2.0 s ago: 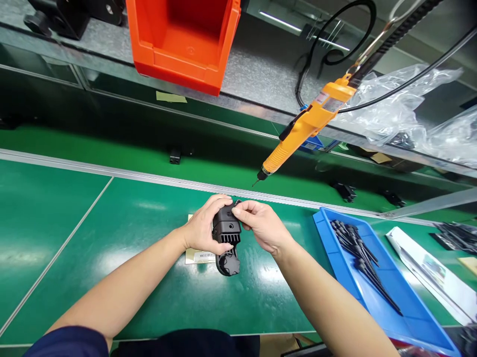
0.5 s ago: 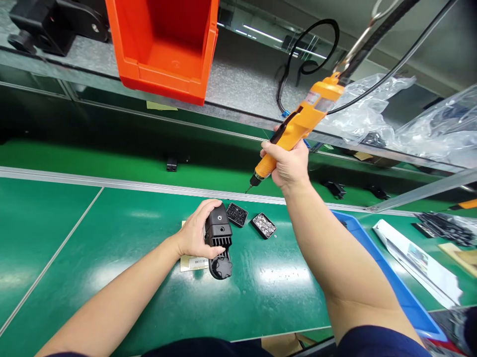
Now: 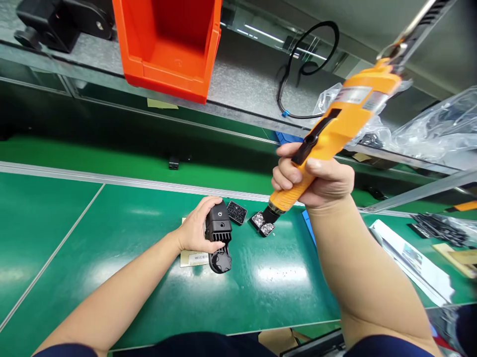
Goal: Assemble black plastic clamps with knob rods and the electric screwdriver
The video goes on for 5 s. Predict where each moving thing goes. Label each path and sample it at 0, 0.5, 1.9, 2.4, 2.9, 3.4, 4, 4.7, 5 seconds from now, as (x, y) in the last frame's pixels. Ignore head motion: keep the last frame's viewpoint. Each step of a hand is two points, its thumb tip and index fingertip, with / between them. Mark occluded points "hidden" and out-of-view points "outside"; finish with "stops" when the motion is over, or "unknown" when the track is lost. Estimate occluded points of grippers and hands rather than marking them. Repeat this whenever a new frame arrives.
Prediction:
black plastic clamp with knob rod: (219, 233) (219, 234) (219, 233) (219, 233) (219, 234) (216, 232) (217, 233) (220, 214) (170, 239)
orange electric screwdriver: (332, 134) (310, 126) (271, 121) (273, 124) (272, 126) (276, 126) (266, 123) (257, 161) (257, 161)
left hand: (221, 245)/(222, 201) (220, 245)/(222, 201) (222, 246)/(223, 204) (222, 246)/(224, 204) (223, 245)/(223, 204) (220, 240)/(220, 205) (219, 241)/(219, 204) (217, 215)/(209, 173) (131, 216)/(188, 197)
right hand: (302, 156)/(280, 153) (265, 132)/(270, 136) (222, 156)/(231, 150) (223, 160)/(231, 154) (220, 161)/(229, 153) (229, 159)/(234, 140) (222, 160)/(231, 152) (293, 192)/(309, 173) (226, 301)/(214, 257)

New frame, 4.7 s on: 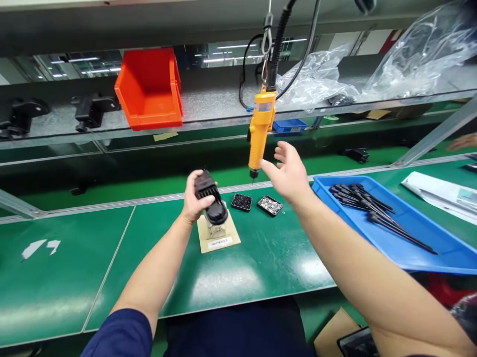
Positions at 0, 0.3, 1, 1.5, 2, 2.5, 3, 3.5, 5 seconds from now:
black plastic clamp with knob rod: (209, 194) (176, 214) (186, 265) (190, 280) (194, 276) (194, 277) (192, 277) (191, 274) (195, 282)
left hand: (204, 193)/(197, 170) (151, 204)/(186, 189) (167, 258)/(177, 234) (184, 274)/(180, 260) (190, 274)/(184, 254) (188, 277)/(183, 255) (186, 270)/(183, 257) (185, 274)/(181, 253) (189, 280)/(184, 255)
right hand: (256, 164)/(269, 148) (216, 240)/(211, 224) (217, 256)/(213, 245) (220, 266)/(218, 262) (224, 258)/(230, 269) (224, 262)/(226, 270) (225, 268)/(216, 259) (225, 264)/(219, 258) (225, 266)/(221, 270)

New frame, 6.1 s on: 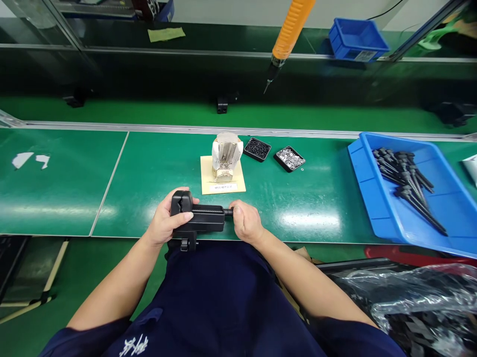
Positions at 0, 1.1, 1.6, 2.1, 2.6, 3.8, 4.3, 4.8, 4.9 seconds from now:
black plastic clamp with knob rod: (197, 218) (200, 210) (198, 207) (198, 189) (226, 151) (235, 143) (236, 158) (232, 159) (231, 160)
black plastic clamp body: (223, 104) (223, 104) (223, 104) (223, 104) (223, 104) (209, 103) (170, 148) stops
left hand: (191, 212)/(186, 190) (195, 211)/(186, 185) (191, 203)/(185, 181) (195, 211)/(172, 150) (241, 164)/(220, 106) (247, 170)/(230, 113) (240, 171)/(230, 121) unknown
right hand: (235, 208)/(227, 212) (240, 196)/(226, 191) (238, 192)/(226, 194) (236, 166)/(230, 182) (262, 162)/(255, 169) (212, 113)/(214, 108) (242, 89)/(252, 82) outside outside

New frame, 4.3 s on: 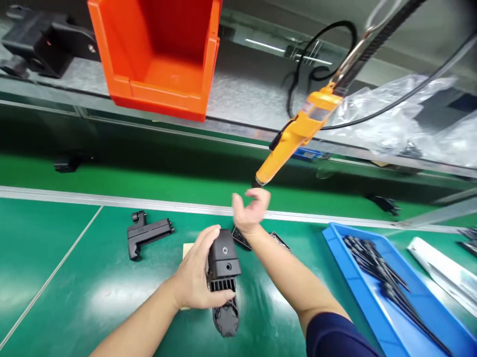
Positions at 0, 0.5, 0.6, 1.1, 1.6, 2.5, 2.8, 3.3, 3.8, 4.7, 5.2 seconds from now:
orange electric screwdriver: (297, 136) (320, 149) (315, 163) (321, 176) (324, 179) (353, 163) (347, 168) (345, 165) (327, 153) (321, 152) (326, 136)
right hand: (229, 192)/(238, 187) (287, 165)/(298, 155) (306, 170)/(304, 160) (319, 175)/(305, 167) (402, 154)/(319, 163) (256, 195)/(260, 182) (252, 197)/(262, 186) (253, 191)/(264, 183) (233, 197)/(246, 181) (269, 190)/(239, 171) unknown

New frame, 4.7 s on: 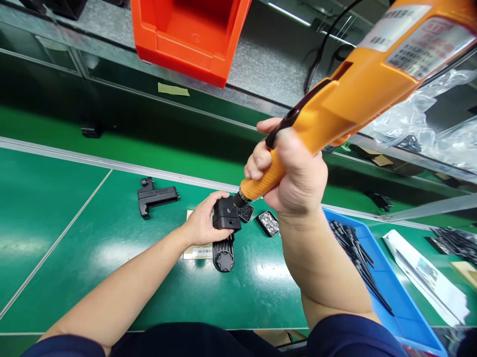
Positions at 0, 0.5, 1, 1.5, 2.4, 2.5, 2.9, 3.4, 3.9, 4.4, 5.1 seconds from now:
black plastic clamp with knob rod: (225, 229) (226, 228) (225, 230) (225, 230) (224, 226) (225, 226) (209, 232) (166, 230) (152, 244) (161, 291) (161, 297)
orange electric screwdriver: (337, 111) (344, 101) (352, 116) (332, 119) (328, 106) (334, 119) (348, 134) stops
left hand: (230, 229)/(228, 196) (229, 228)/(227, 197) (230, 229)/(227, 197) (228, 229)/(227, 197) (229, 227)/(224, 196) (231, 228)/(226, 195) (208, 223)/(209, 180) (138, 219)/(169, 175) (126, 229)/(165, 198) (129, 299)/(150, 242) (146, 284)/(154, 261)
right hand: (296, 126)/(264, 126) (399, 89)/(275, 124) (271, 145)/(269, 143) (249, 154)/(256, 158) (322, 87)/(309, 107) (365, 85)/(355, 83) (245, 241)/(244, 223) (214, 264)/(216, 244) (196, 265)/(193, 253) (209, 282)/(204, 265) (206, 294)/(204, 266)

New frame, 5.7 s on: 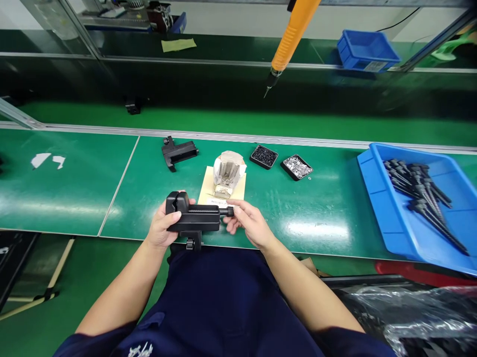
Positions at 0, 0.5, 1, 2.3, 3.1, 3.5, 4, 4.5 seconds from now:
left hand: (180, 211)/(183, 195) (181, 214)/(184, 195) (182, 215)/(185, 194) (183, 216)/(187, 195) (186, 215)/(190, 196) (187, 214)/(192, 197) stops
right hand: (230, 210)/(224, 207) (228, 214)/(224, 210) (229, 218)/(226, 210) (231, 217)/(225, 210) (234, 217)/(231, 222) (231, 221)/(231, 218) (235, 219)/(232, 220) (233, 216)/(234, 228)

